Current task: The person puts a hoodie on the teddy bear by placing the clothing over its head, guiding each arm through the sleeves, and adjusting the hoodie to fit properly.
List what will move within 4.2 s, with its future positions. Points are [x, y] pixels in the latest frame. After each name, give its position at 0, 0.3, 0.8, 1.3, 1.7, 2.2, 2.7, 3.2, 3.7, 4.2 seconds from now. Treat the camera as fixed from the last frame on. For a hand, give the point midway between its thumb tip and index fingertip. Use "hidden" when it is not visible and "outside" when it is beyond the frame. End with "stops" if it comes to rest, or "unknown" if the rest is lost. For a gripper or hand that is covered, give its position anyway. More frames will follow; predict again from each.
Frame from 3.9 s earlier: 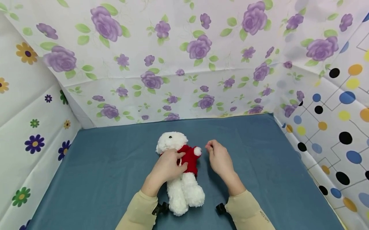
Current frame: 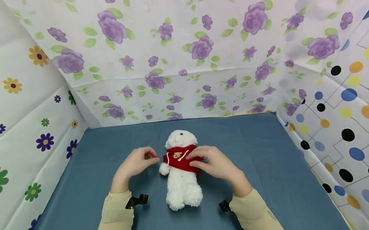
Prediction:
left hand: [157, 157] [161, 163] [172, 160] [172, 162] [168, 162] [164, 160] [166, 155] [159, 161] [164, 158] [166, 158]
right hand: [187, 160] [178, 161] [182, 158] [180, 158] [178, 159] [177, 161] [177, 156] [177, 160] [179, 160] [178, 156]

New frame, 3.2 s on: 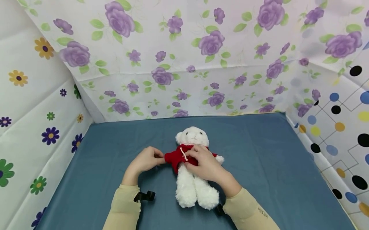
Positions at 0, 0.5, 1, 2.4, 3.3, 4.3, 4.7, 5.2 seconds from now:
red toy hoodie: [182, 156] [183, 156] [183, 156] [183, 156] [184, 156] [187, 158] [190, 157] [190, 155]
left hand: [164, 159] [169, 156] [171, 156] [169, 155] [171, 152] [164, 142] [181, 167] [179, 166]
right hand: [183, 159] [185, 159] [183, 155] [182, 158] [185, 159] [184, 161] [199, 168] [199, 165]

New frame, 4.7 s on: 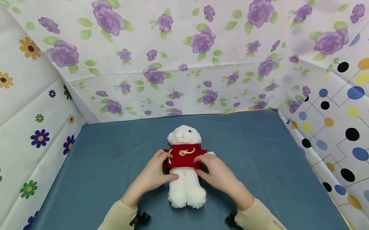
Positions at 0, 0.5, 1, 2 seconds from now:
left hand: [175, 166] [173, 165] [175, 158] [177, 157]
right hand: [193, 167] [193, 163] [196, 164] [192, 159]

